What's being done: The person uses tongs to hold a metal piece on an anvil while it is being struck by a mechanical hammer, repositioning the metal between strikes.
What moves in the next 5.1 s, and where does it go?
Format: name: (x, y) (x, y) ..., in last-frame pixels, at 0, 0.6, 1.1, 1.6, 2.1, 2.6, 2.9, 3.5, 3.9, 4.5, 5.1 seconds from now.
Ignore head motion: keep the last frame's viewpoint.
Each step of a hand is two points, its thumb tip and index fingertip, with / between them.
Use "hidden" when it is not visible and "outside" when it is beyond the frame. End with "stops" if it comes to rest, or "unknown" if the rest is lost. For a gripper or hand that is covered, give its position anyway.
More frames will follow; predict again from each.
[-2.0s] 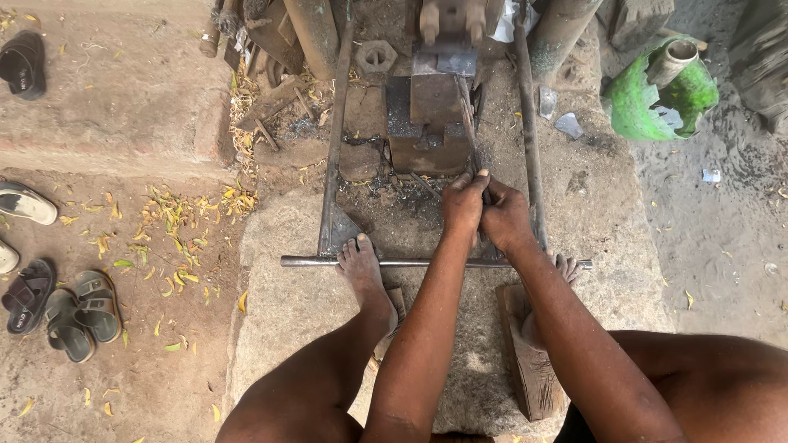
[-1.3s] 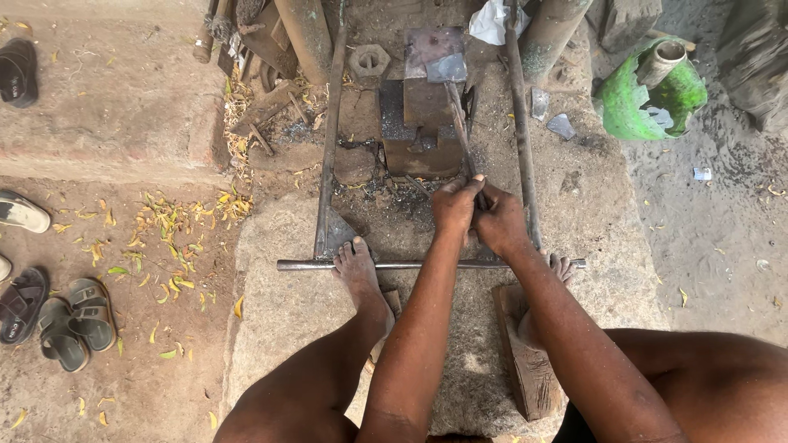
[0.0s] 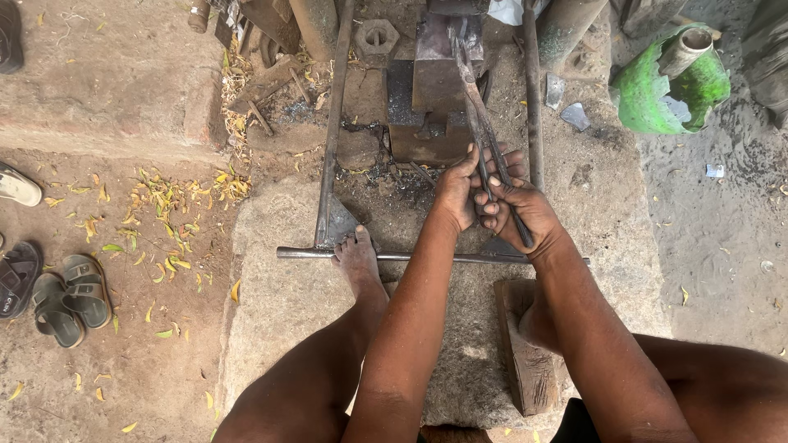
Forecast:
long iron tongs: (484, 133) (493, 128) (505, 111) (509, 105) (511, 101) (510, 101) (510, 100) (509, 101) (509, 106) (541, 105) (686, 330)
flat grey metal piece: (463, 33) (459, 34) (453, 29) (449, 31) (448, 31) (449, 33) (450, 34) (450, 32) (445, 28) (460, 47) (670, 255)
left hand: (467, 149)/(500, 151) (488, 143)/(512, 137) (516, 143)/(533, 138) (515, 135)/(534, 132) (511, 135)/(529, 128) (506, 136)/(525, 126) (506, 137)/(524, 126) (507, 138)/(523, 129) (507, 145)/(517, 142) (365, 201)/(356, 200) (325, 258)/(320, 237)
right hand: (495, 180)/(486, 181) (490, 188)/(529, 132) (514, 150)/(524, 115) (520, 136)/(524, 101) (518, 133)/(525, 96) (518, 131)/(522, 95) (517, 130)/(521, 93) (515, 133)/(521, 95) (522, 140)/(518, 99) (570, 147)/(553, 114) (687, 390)/(690, 357)

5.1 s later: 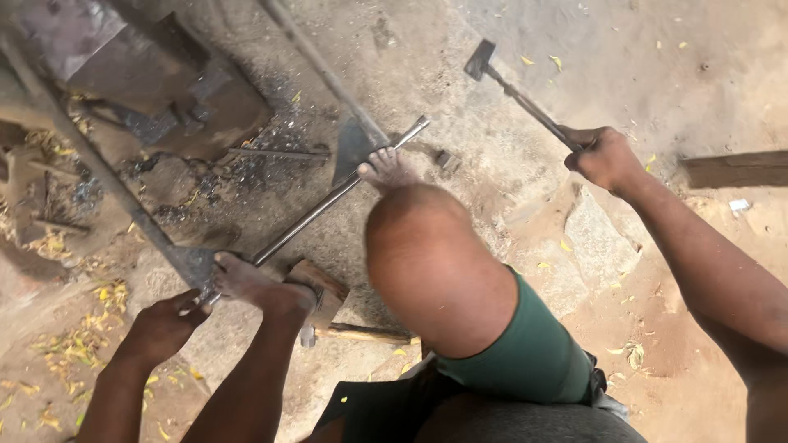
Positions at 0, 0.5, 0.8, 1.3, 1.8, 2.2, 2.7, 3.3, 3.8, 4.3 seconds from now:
long iron tongs: (538, 114) (526, 194) (502, 215) (492, 208) (507, 244) (509, 265) (513, 253) (476, 241) (475, 238) (471, 237)
flat grey metal piece: (479, 59) (489, 141) (486, 138) (485, 139) (490, 182) (488, 205) (490, 203) (449, 192) (447, 187) (442, 188)
left hand: (208, 310)/(198, 294) (160, 342)/(146, 332) (143, 348)/(136, 335) (126, 348)/(118, 343) (128, 350)/(119, 340) (126, 338)/(117, 328) (126, 340)/(120, 328) (129, 345)/(122, 335) (137, 345)/(132, 333) (135, 350)/(127, 340)
right hand: (569, 166)/(557, 135) (534, 226)/(530, 203) (506, 255)/(504, 227) (489, 240)/(498, 217) (505, 267)/(507, 280) (511, 293)/(519, 282) (517, 283)/(525, 267) (495, 287)/(488, 252) (491, 282)/(486, 249) (492, 276)/(481, 240)

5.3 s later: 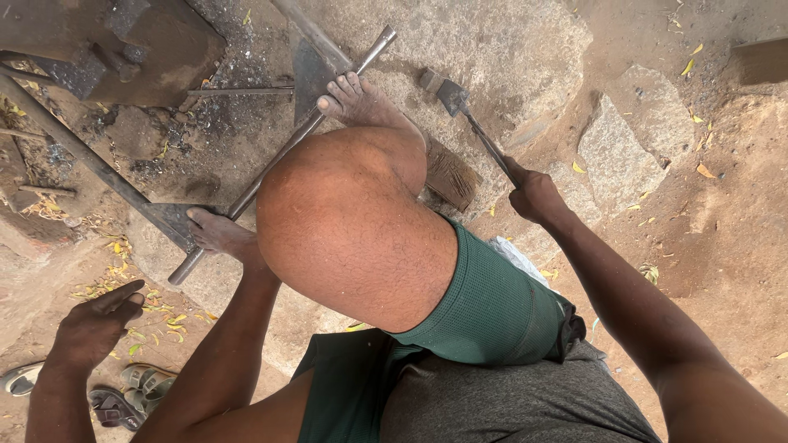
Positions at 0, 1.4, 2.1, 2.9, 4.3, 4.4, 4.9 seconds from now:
long iron tongs: (491, 150) outside outside outside outside stops
flat grey metal piece: (452, 97) outside outside outside outside outside outside
left hand: (143, 296)/(139, 285) (305, 142)/(302, 127) outside outside outside outside outside
right hand: (526, 193)/(505, 153) outside outside outside outside outside outside

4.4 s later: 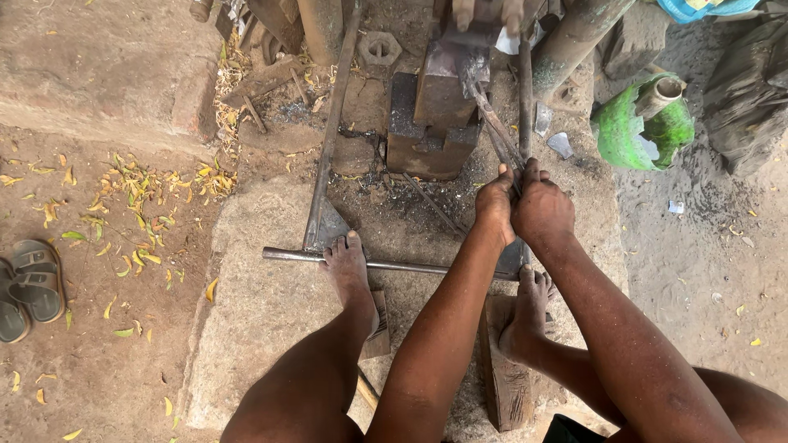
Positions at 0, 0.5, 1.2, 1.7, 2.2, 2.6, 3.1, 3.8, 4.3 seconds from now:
long iron tongs: (501, 143) (500, 144) (499, 146) (492, 157) (485, 154) (488, 155) (486, 160) (489, 158) (490, 155)
left hand: (505, 166)/(528, 172) (501, 169)/(527, 174) (498, 171)/(527, 174) (504, 176)/(503, 191) (501, 180)/(499, 193) (498, 178)/(498, 190) (499, 175)/(495, 192) (477, 158)/(512, 160) (480, 156)/(513, 161)
right hand: (518, 191)/(537, 160) (515, 193)/(536, 162) (509, 194)/(531, 166) (491, 200)/(480, 195) (487, 206)/(478, 194) (489, 207)/(480, 192) (487, 213)/(485, 192) (497, 183)/(487, 199) (499, 182)/(489, 198)

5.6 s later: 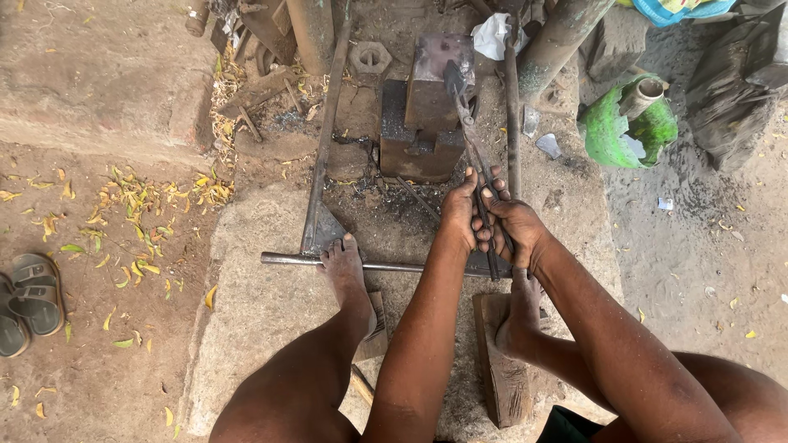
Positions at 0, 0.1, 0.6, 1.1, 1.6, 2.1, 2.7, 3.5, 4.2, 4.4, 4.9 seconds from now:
long iron tongs: (477, 167) (476, 168) (475, 160) (475, 160) (472, 155) (463, 160) (473, 160) (459, 161) (466, 162) (457, 166) (442, 157)
left hand: (467, 167)/(501, 170) (467, 173)/(497, 173) (484, 170)/(477, 170) (486, 177)/(489, 186) (485, 176)/(489, 188) (479, 181)/(484, 192) (484, 181)/(485, 186) (470, 182)/(476, 184) (473, 187)/(478, 185) (462, 186)/(469, 187) (447, 178)/(452, 180)
right hand: (487, 194)/(478, 210) (487, 196)/(477, 212) (470, 222)/(472, 221) (479, 210)/(478, 201) (477, 200)/(471, 205) (472, 198)/(470, 207) (476, 202)/(468, 202) (471, 216)/(469, 211) (467, 218)/(466, 213) (461, 217)/(456, 214) (447, 214)/(444, 214)

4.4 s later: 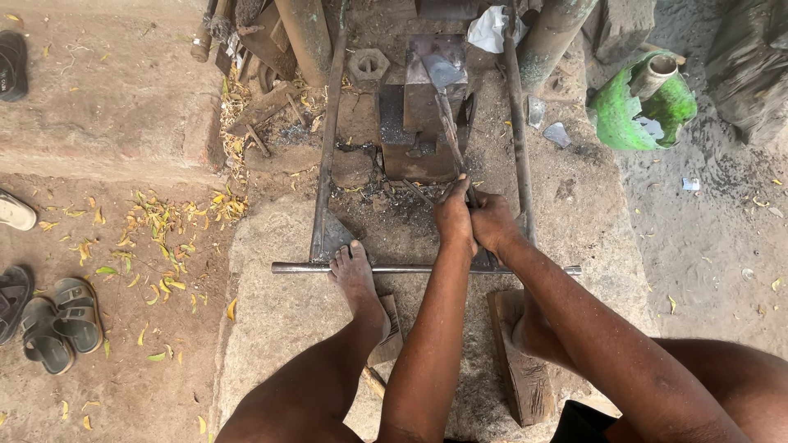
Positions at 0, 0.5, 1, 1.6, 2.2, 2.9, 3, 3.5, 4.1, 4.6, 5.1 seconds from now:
long iron tongs: (457, 158) (441, 151) (468, 149) (467, 150) (467, 152) (466, 148) (470, 142) (473, 147) (479, 130) (493, 126) (496, 126)
left hand: (464, 178)/(472, 178) (447, 171)/(454, 172) (473, 174)/(478, 171) (470, 172)/(476, 174) (473, 177)/(478, 176) (481, 177)/(478, 185) (467, 168)/(475, 179) (467, 162)/(488, 163) (480, 148)/(499, 146) (499, 149)/(508, 144) (514, 161)/(523, 156)
right hand: (464, 209)/(461, 206) (450, 207)/(447, 207) (466, 204)/(469, 202) (474, 196)/(470, 196) (475, 201)/(474, 199) (480, 207)/(480, 208) (480, 207)/(477, 206) (484, 194)/(476, 206) (488, 204)/(515, 173) (507, 173)/(512, 125) (509, 165)/(516, 131)

